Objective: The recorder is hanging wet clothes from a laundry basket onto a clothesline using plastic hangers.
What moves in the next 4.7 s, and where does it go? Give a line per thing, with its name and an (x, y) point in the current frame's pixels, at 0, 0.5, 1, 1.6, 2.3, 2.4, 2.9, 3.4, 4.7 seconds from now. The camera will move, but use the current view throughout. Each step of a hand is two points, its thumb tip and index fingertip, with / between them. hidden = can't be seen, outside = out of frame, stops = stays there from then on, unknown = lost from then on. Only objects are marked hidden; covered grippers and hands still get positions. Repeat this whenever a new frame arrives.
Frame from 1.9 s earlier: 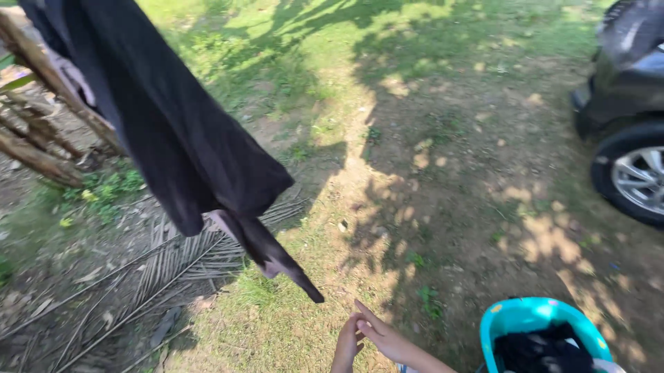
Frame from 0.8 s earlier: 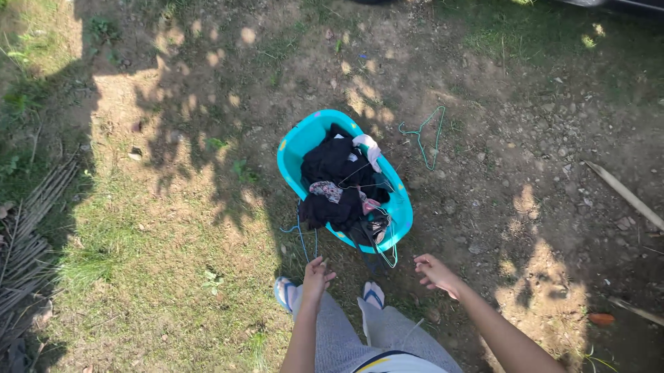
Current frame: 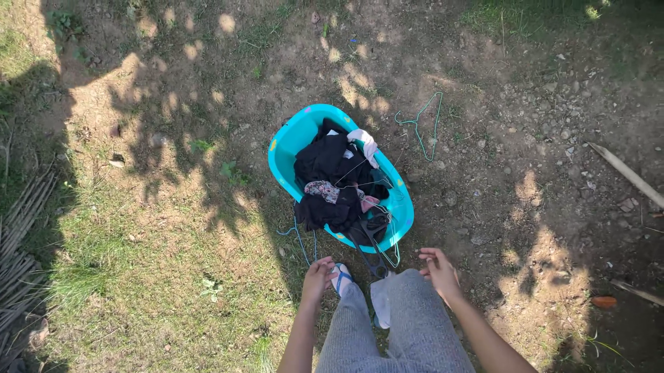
black shorts with white pockets: (327, 161) (327, 161) (327, 161) (327, 161) (304, 150) (313, 152) (350, 173) (341, 254) (338, 260)
left hand: (324, 263)/(330, 258) (334, 244)/(336, 237) (350, 235)/(349, 228) (347, 236)/(346, 230) (353, 246)/(354, 238) (351, 246)/(354, 237) (364, 225)/(343, 218) (272, 279)/(278, 264) (292, 291)/(295, 291)
right hand: (429, 258)/(421, 251) (417, 244)/(406, 241) (378, 183)/(374, 183) (345, 173)/(351, 167) (326, 146)/(324, 145) (335, 147)/(330, 143) (361, 191)/(342, 184) (352, 178)/(348, 141) (369, 188)/(364, 179)

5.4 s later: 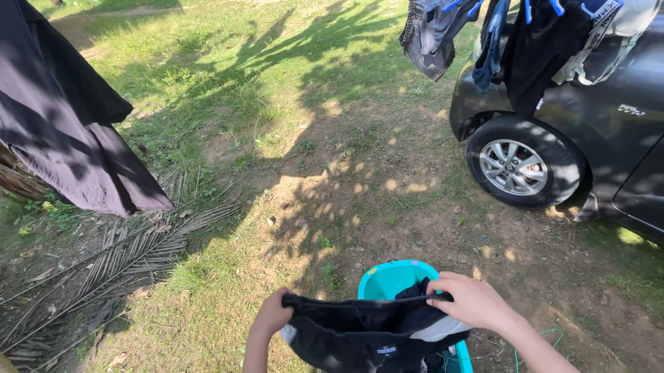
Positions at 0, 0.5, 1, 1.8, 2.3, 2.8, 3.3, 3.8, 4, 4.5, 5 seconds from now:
black shorts with white pockets: (371, 334) (377, 332) (382, 328) (383, 331) (380, 325) outside outside outside outside outside outside
gray wire hanger: (436, 352) (436, 352) (436, 352) (436, 352) (436, 352) (436, 352) (436, 352) (436, 352) (436, 352) (436, 352) (420, 360)
left hand: (290, 312)/(299, 302) (302, 307)/(311, 298) (307, 308)/(319, 296) (299, 280)/(307, 268) (302, 309)/(303, 304) (340, 363)/(348, 364) outside outside outside outside outside
right hand: (435, 298)/(436, 297) (456, 281)/(455, 287) (460, 283)/(456, 278) (451, 270)/(444, 266) (452, 287)/(444, 285) outside/(455, 368) outside outside outside outside outside

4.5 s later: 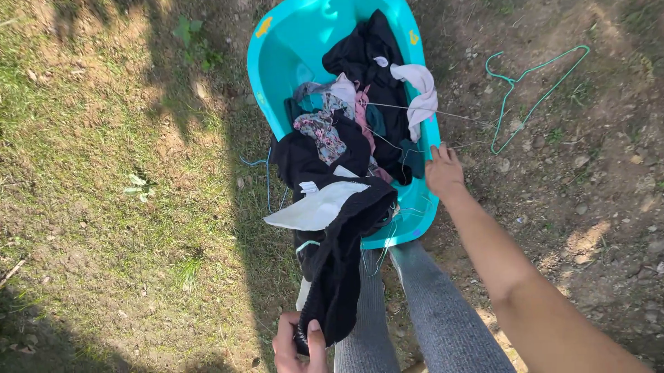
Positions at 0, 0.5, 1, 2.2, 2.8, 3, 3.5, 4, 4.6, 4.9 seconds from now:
black shorts with white pockets: (337, 249) (332, 252) (319, 251) hidden hidden hidden hidden hidden hidden hidden
gray wire hanger: (415, 124) (402, 134) (393, 128) hidden hidden hidden hidden hidden hidden hidden
left hand: (316, 329)/(315, 326) (313, 324)/(310, 324) (294, 328)/(293, 329) unknown
right hand: (429, 167)/(433, 164) (437, 182)/(432, 173) (433, 174)/(430, 163) outside unknown

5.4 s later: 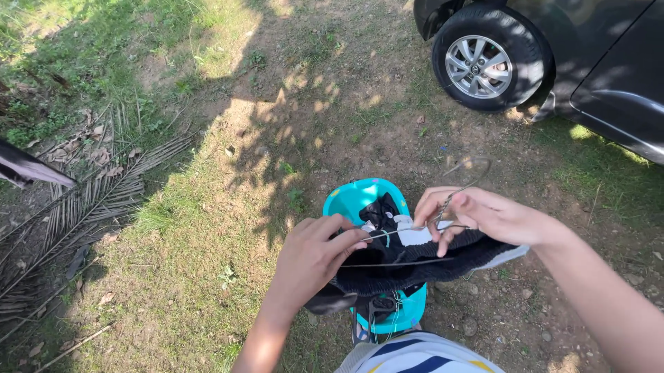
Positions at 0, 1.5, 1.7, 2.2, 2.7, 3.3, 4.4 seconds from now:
black shorts with white pockets: (399, 264) (397, 264) (392, 264) (387, 261) (408, 276) (392, 241) (295, 262)
gray wire hanger: (420, 236) (402, 248) (402, 251) (392, 253) (408, 270) (392, 247) (308, 227)
left hand: (365, 243)/(364, 238) (333, 239)/(336, 239) (337, 239)/(338, 238) (340, 257)/(326, 261) (372, 257)/(342, 239) (352, 248)/(335, 251) (299, 227)/(286, 255)
right hand: (449, 189)/(423, 229) (410, 215)/(388, 229) (398, 243)/(384, 230) (401, 200)/(397, 201) (359, 195)/(348, 208) (369, 187)/(361, 174) (306, 198)/(286, 201)

